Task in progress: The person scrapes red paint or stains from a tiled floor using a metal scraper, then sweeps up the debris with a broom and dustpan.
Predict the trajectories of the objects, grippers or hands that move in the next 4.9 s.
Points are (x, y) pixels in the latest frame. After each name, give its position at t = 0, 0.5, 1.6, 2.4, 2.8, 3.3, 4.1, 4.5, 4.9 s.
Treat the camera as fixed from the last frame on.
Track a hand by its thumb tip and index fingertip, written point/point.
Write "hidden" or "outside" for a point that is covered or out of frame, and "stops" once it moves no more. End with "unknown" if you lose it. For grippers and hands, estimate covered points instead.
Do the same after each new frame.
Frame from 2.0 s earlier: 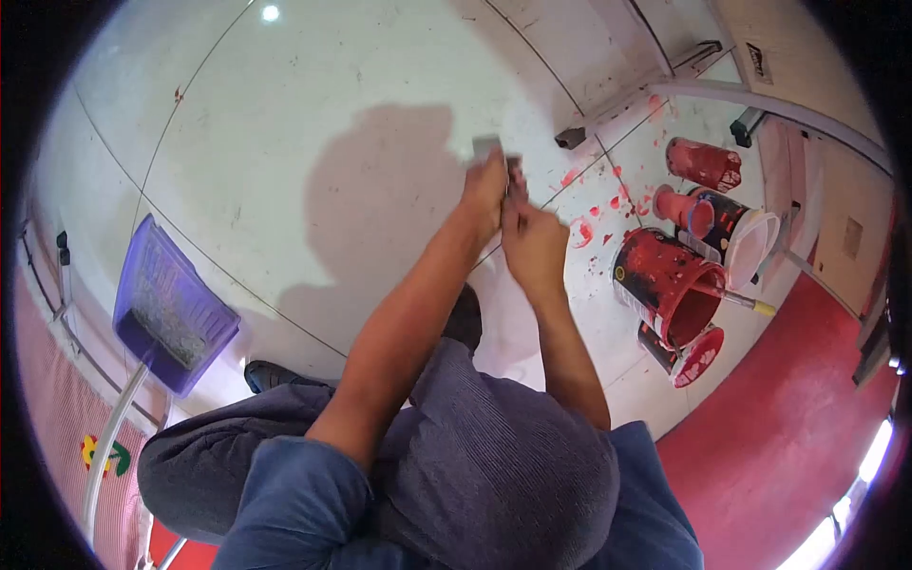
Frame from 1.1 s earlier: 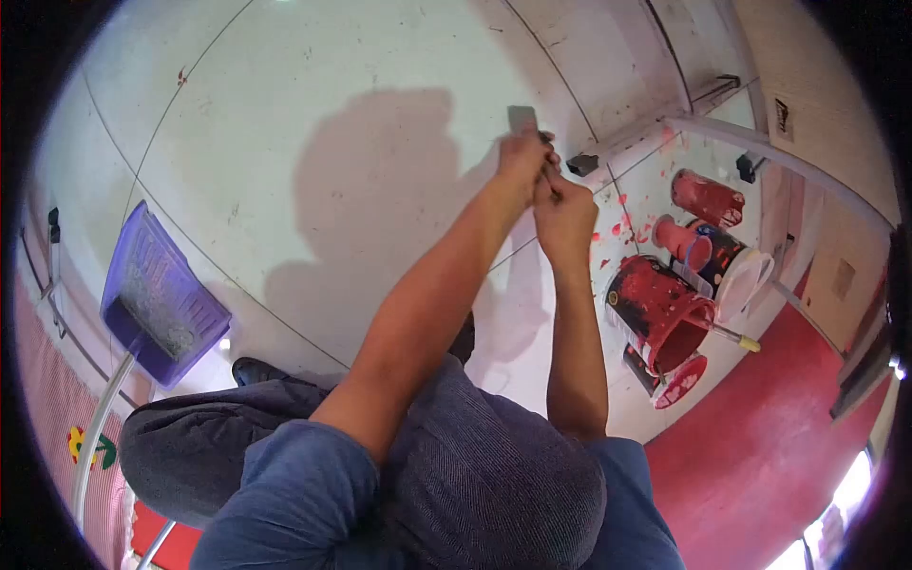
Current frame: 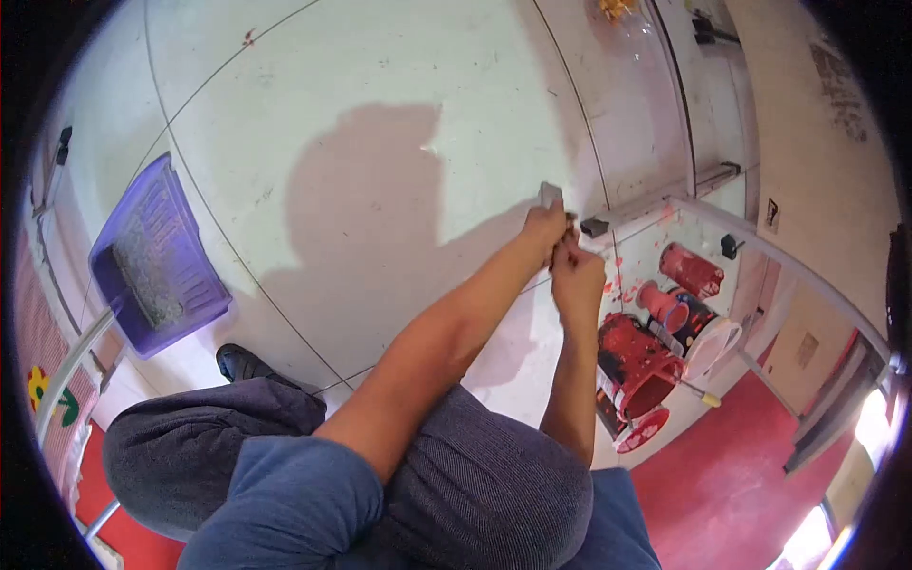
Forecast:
metal scraper: (554, 204) (519, 174) (360, 205) (266, 212) (251, 219) (274, 284) (267, 287) (289, 292) (272, 253)
left hand: (559, 199)/(570, 215) (523, 169)/(539, 193) (367, 189)/(392, 197) (284, 197)/(299, 197) (255, 203)/(278, 201) (272, 274)/(293, 274) (278, 281)/(295, 282) (287, 272)/(306, 275) (274, 243)/(295, 251)
right hand: (563, 238)/(561, 249) (526, 223)/(526, 230) (379, 242)/(402, 246) (268, 252)/(282, 249) (259, 255)/(276, 247) (295, 322)/(302, 311) (289, 334)/(295, 325) (293, 331)/(296, 319) (284, 288)/(291, 278)

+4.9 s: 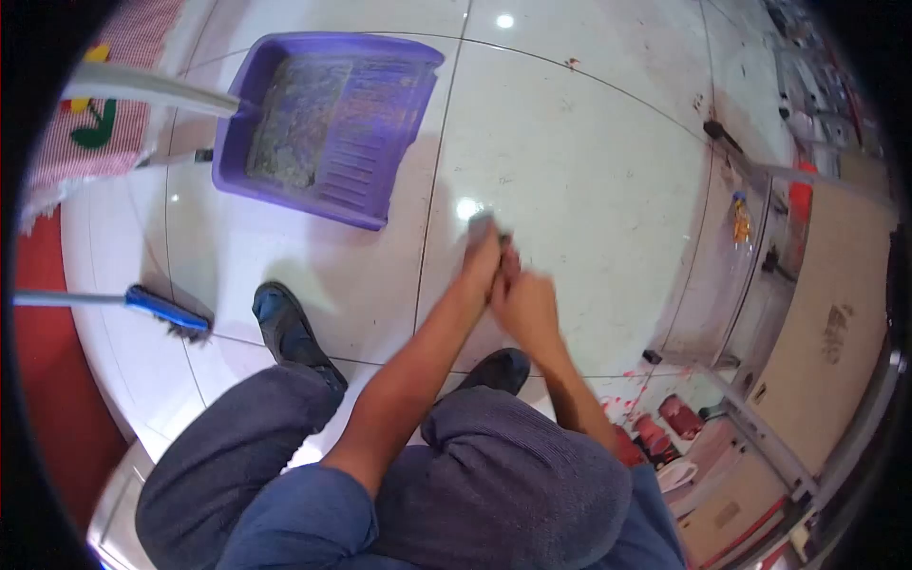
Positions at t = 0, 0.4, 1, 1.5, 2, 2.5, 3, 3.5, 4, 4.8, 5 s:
metal scraper: (489, 229) (541, 139) (572, 113) (565, 105) (589, 141) hidden hidden hidden hidden hidden hidden
blue broom: (50, 299) (50, 299) (50, 299) (50, 299) (50, 299) (50, 299) (50, 299) hidden hidden (534, 169) (534, 293)
purple long-handled dustpan: (321, 128) (321, 128) (321, 128) (321, 128) (321, 128) (321, 128) (321, 128) (321, 128) (321, 128) (253, 190) (238, 303)
left hand: (491, 222)/(510, 244) (549, 140)/(562, 155) (581, 113)/(596, 127) (572, 95)/(587, 115) (466, 180)/(427, 172) unknown
right hand: (502, 267)/(501, 262) (558, 166)/(554, 181) (597, 135)/(595, 147) (587, 125)/(580, 133) (610, 156)/(600, 148) unknown

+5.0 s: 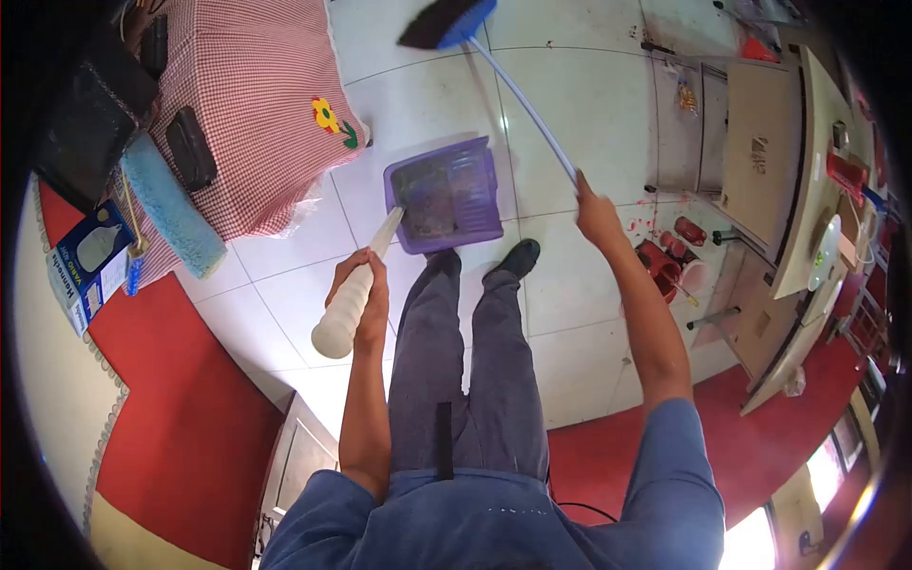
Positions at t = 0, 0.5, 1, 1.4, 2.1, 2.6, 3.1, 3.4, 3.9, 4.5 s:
blue broom: (563, 160) (575, 188) (638, 234) (631, 247) (635, 287) (640, 284) (690, 292) (646, 265) (525, 322) (536, 298)
purple long-handled dustpan: (442, 197) (424, 203) (447, 176) (472, 176) (465, 152) (462, 150) (436, 150) stops
left hand: (373, 257)/(367, 258) (344, 301)/(335, 305) (388, 255)/(381, 258) (425, 221)/(415, 222) (455, 203)/(444, 205) (428, 217)/(415, 210) (404, 209)/(398, 205) (390, 210)/(382, 207) stops
right hand: (581, 199)/(580, 171) (616, 232)/(607, 200) (669, 323)/(675, 293) (652, 295)/(657, 273) (654, 328)/(663, 310) (655, 317)/(659, 303) (674, 338)/(688, 313) (629, 300)/(638, 286) (512, 405)/(522, 369) (524, 370)/(534, 333)

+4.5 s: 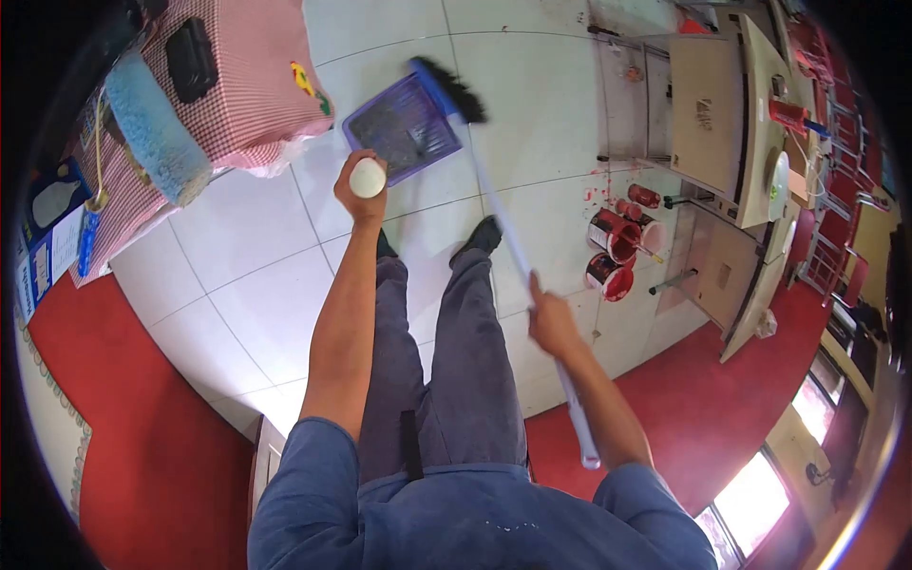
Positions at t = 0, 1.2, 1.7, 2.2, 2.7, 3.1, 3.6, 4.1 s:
blue broom: (519, 256) (708, 149) (687, 170) (632, 209) (631, 190) (653, 204) (642, 182) (656, 193)
purple long-handled dustpan: (402, 128) (430, 52) (423, 50) stops
clear plastic bottle with yellow label: (633, 77) (633, 77) (633, 77) (633, 77) (606, 82) (472, 54) outside (405, 75)
left hand: (380, 158)/(374, 156) (432, 40)/(405, 38) (552, 98)/(537, 79) (636, 85)/(635, 65) (602, 85)/(599, 76) (468, 54)/(457, 41) (482, 2)/outside (515, 37)/(512, 36)
right hand: (534, 313)/(538, 272) (714, 192)/(719, 169) (702, 248)/(713, 229) (679, 303)/(684, 300) (693, 267)/(693, 268) (689, 263)/(688, 265) (680, 241)/(680, 245) (692, 252)/(690, 256)

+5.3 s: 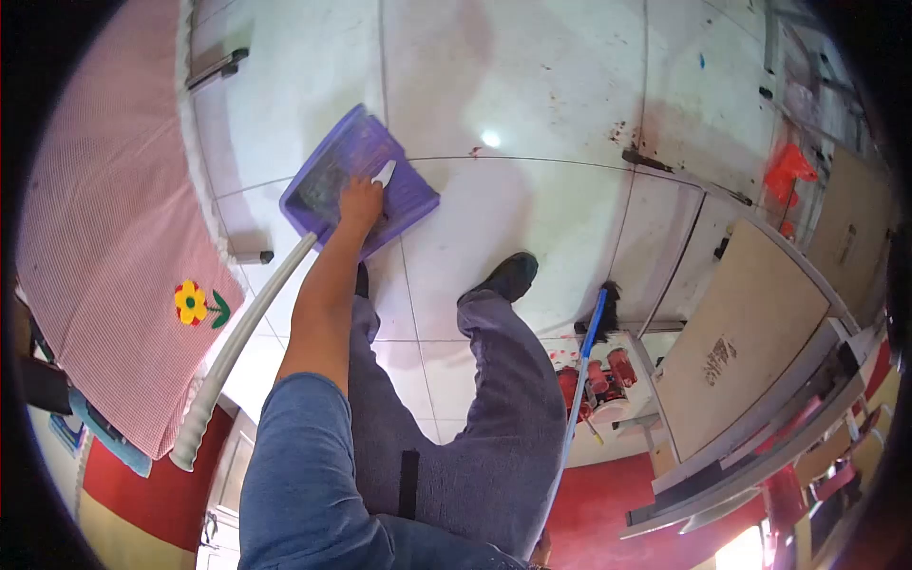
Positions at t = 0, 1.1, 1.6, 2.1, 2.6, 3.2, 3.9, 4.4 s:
blue broom: (574, 413) (573, 448) (462, 401) (495, 499) (380, 488) (439, 420) (346, 490) (419, 479)
purple long-handled dustpan: (349, 185) (349, 185) (349, 185) (347, 197) (343, 214) (322, 290) (313, 334) (294, 346)
white paper scrap: (385, 172) (330, 173) stops
left hand: (374, 193)/(373, 188) (374, 278)/(359, 257) (266, 356)/(220, 343) (230, 349)/(227, 345) (238, 351)/(234, 350) (255, 421)/(253, 418) (254, 455)/(252, 454) (258, 470)/(256, 469)
right hand: (533, 530)/(535, 526) (525, 561)/(549, 545) (451, 442)/(484, 408) (499, 564)/(522, 533) (424, 543)/(417, 516) (440, 446)/(454, 408) (347, 499)/(352, 487) (427, 502)/(436, 498)

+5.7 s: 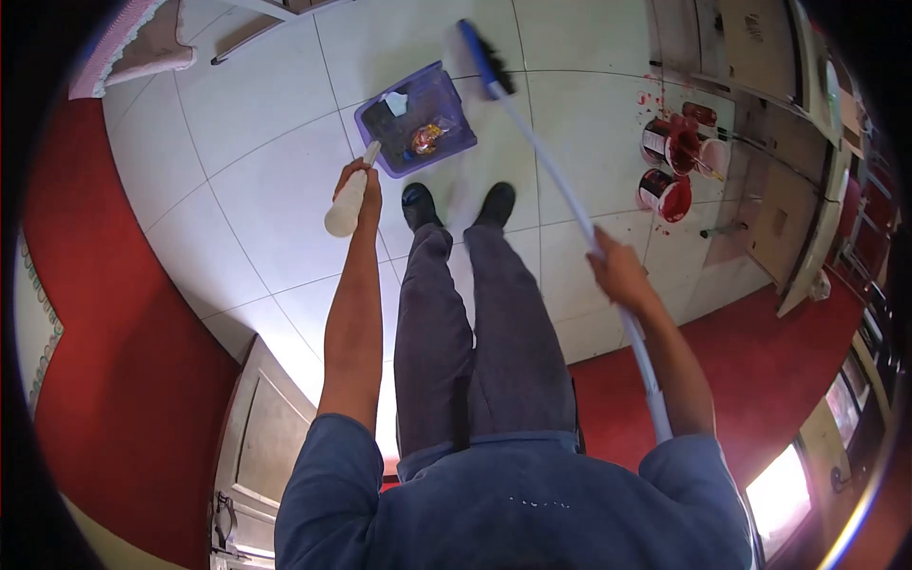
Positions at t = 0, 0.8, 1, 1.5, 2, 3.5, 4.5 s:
blue broom: (577, 214) (534, 316) (510, 366) (552, 292) (454, 389) (53, 181) (72, 162)
purple long-handled dustpan: (415, 121) (403, 192) (386, 220) (364, 253) (349, 264) (187, 361) (152, 395)
left hand: (371, 170)/(369, 167) (353, 239)/(347, 235) (340, 268)/(336, 265) (335, 298)/(331, 294) (330, 305)/(326, 304) (221, 439)/(218, 437) (219, 461)/(219, 459)
right hand: (593, 257)/(597, 231) (555, 325)/(555, 296) (542, 375)/(542, 345) (564, 282)/(573, 268) (501, 398)/(508, 370) (131, 37)/(171, 25) (162, 292)/(148, 260)

